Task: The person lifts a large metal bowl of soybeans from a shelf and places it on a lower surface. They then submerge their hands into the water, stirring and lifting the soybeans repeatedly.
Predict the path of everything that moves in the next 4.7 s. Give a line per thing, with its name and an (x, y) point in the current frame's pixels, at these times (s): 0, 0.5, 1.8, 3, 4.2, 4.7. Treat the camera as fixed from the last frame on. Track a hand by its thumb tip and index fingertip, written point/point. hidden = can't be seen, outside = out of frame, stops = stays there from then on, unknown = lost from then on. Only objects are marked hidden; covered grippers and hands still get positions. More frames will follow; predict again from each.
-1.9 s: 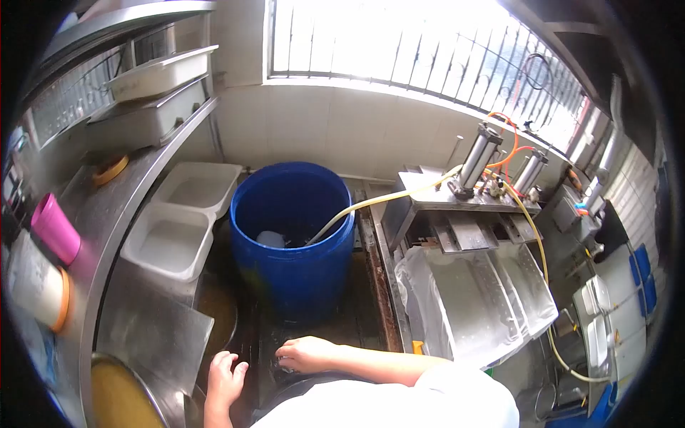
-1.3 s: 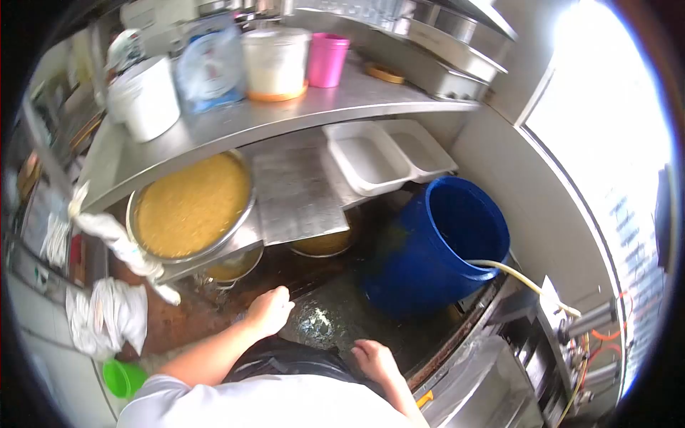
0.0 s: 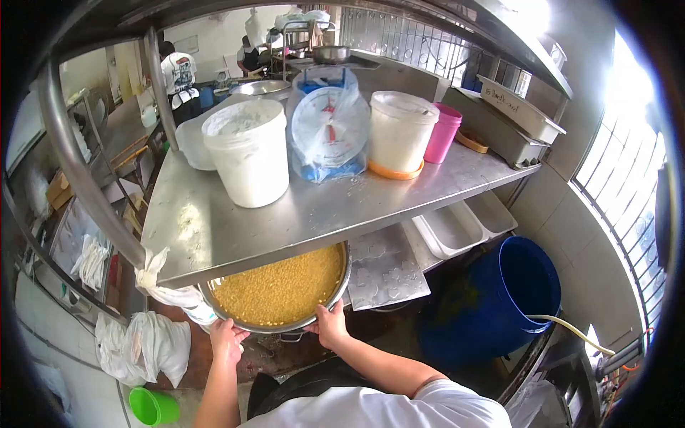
large metal bowl of soybeans: (276, 274) (282, 276) (293, 286) stops
left hand: (229, 315)/(232, 313) (220, 309)/(230, 310) (253, 298)/(224, 281) (249, 300)/(235, 293) (276, 281)/(255, 283) (275, 266)/(272, 278)
right hand: (317, 303)/(328, 290) (335, 300)/(344, 283) (347, 289)/(357, 260) (319, 290)/(328, 263) (297, 265)/(311, 274) (297, 261)/(302, 272)

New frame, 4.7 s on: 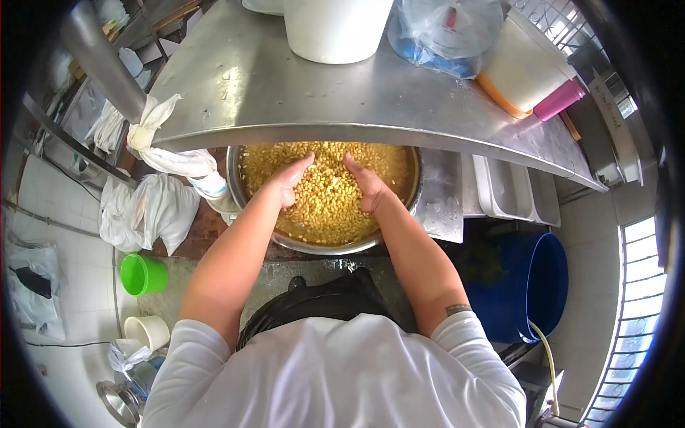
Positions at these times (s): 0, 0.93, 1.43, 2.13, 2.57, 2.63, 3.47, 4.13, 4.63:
large metal bowl of soybeans: (324, 180) (324, 180) (324, 180) (326, 183) (333, 182) (334, 184) (344, 194) (328, 196) (328, 196)
left hand: (316, 148)/(307, 161) (307, 150)/(288, 141) (295, 199)/(284, 171) (282, 199)/(268, 209) (289, 208)/(277, 220) (291, 212)/(279, 224) (320, 241)/(308, 252) (294, 145)/(274, 132) (300, 143)/(285, 150)
right hand: (346, 150)/(345, 164) (338, 163)/(357, 149) (338, 218)/(338, 186) (327, 257)/(337, 246) (340, 262)/(345, 251) (344, 264)/(349, 253) (380, 273)/(381, 259) (353, 183)/(379, 156) (354, 160)/(371, 162)

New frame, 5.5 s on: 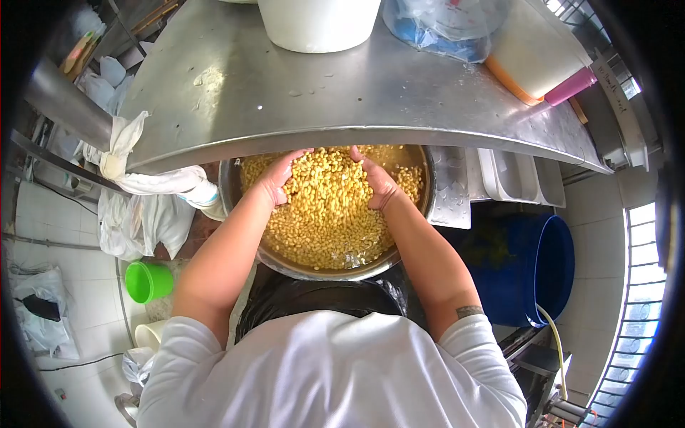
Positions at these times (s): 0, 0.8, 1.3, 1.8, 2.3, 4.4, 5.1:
left hand: (308, 146)/(321, 153) (316, 162)/(309, 148) (276, 147)/(309, 156) (281, 150)/(316, 163) (309, 181)/(304, 175) (252, 124)/(270, 114) (264, 117)/(268, 118)
right hand: (352, 146)/(348, 161) (336, 185)/(338, 158) (382, 157)/(340, 161) (382, 161)/(345, 163) (390, 157)/(346, 164) (353, 148)/(356, 121) (343, 132)/(350, 115)

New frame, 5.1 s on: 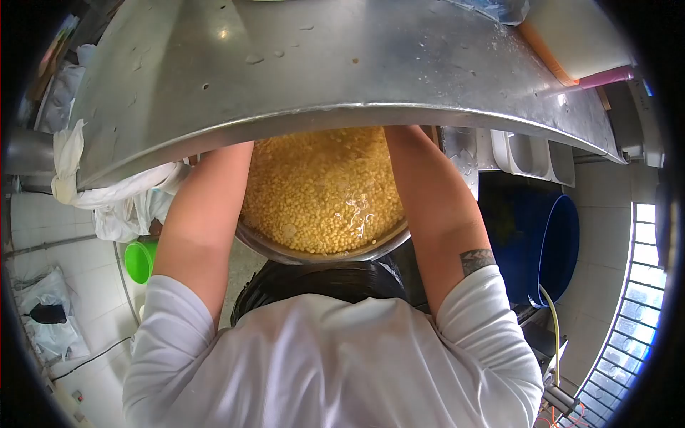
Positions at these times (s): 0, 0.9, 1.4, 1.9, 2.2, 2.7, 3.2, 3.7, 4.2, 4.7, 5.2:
left hand: (247, 82)/(252, 82) (302, 102)/(320, 112) (298, 127)/(307, 130) (265, 119)/(291, 121) (259, 120)/(293, 122) (278, 138)/(285, 133) (289, 243)/(288, 213) (283, 211)/(284, 205) (283, 181)/(274, 176) (287, 140)/(280, 145) (302, 131)/(296, 136)
right hand: (338, 94)/(346, 74) (342, 103)/(329, 109) (347, 148)/(351, 135) (393, 122)/(342, 130) (393, 121)/(344, 122) (400, 121)/(342, 125) (356, 239)/(340, 194) (344, 206)/(341, 180) (351, 170)/(351, 159) (363, 156)/(361, 146) (353, 127)/(345, 128)

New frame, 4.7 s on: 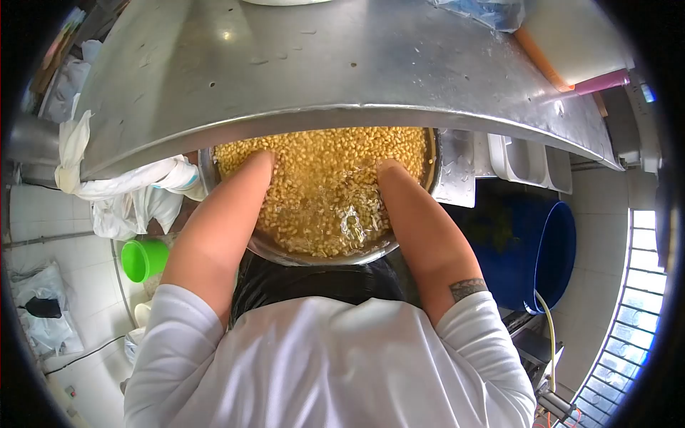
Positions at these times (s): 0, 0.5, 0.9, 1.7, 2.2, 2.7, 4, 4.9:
left hand: (287, 144)/(280, 147) (302, 134)/(296, 140) (306, 129)/(318, 141) (298, 150)/(288, 136) (350, 160)/(347, 143) (329, 139)/(325, 135) (254, 177)/(257, 180) (272, 201)/(270, 196)
right hand: (362, 161)/(360, 151) (352, 132)/(345, 133) (343, 129)/(341, 133) (368, 127)/(334, 133) (367, 123)/(335, 127) (342, 138)/(342, 128) (338, 171)/(340, 166) (442, 302)/(463, 286)

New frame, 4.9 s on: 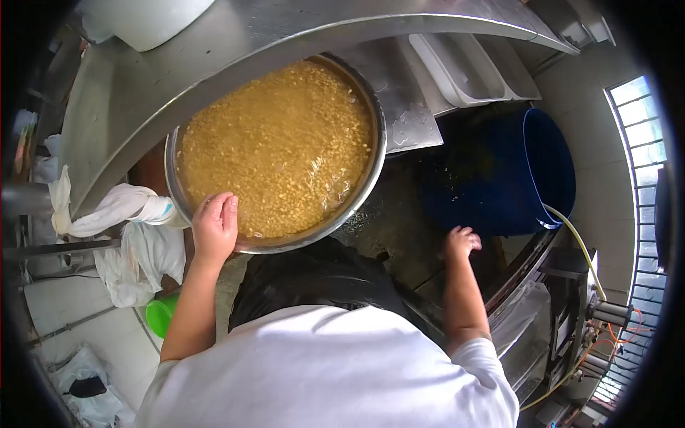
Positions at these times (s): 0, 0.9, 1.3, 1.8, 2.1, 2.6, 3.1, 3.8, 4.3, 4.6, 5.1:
large metal bowl of soybeans: (275, 150) (273, 152) (264, 160) stops
left hand: (232, 197)/(230, 194) (190, 189)/(203, 193) (204, 146)/(191, 144) (217, 110)/(215, 112) (221, 119)/(224, 124) (243, 130)/(253, 136) (240, 126)/(255, 133) (210, 125)/(235, 132) (218, 127)/(231, 124) (231, 200)/(222, 168) (234, 210)/(229, 205)
right hand: (450, 247)/(465, 223) (426, 235)/(432, 232) (400, 153)/(392, 158) (312, 110)/(336, 112) (310, 105)/(328, 116) (288, 107)/(296, 115) (286, 111)/(271, 124) (304, 101)/(266, 115) (287, 110)/(276, 119) (297, 194)/(297, 157) (308, 196)/(314, 178)

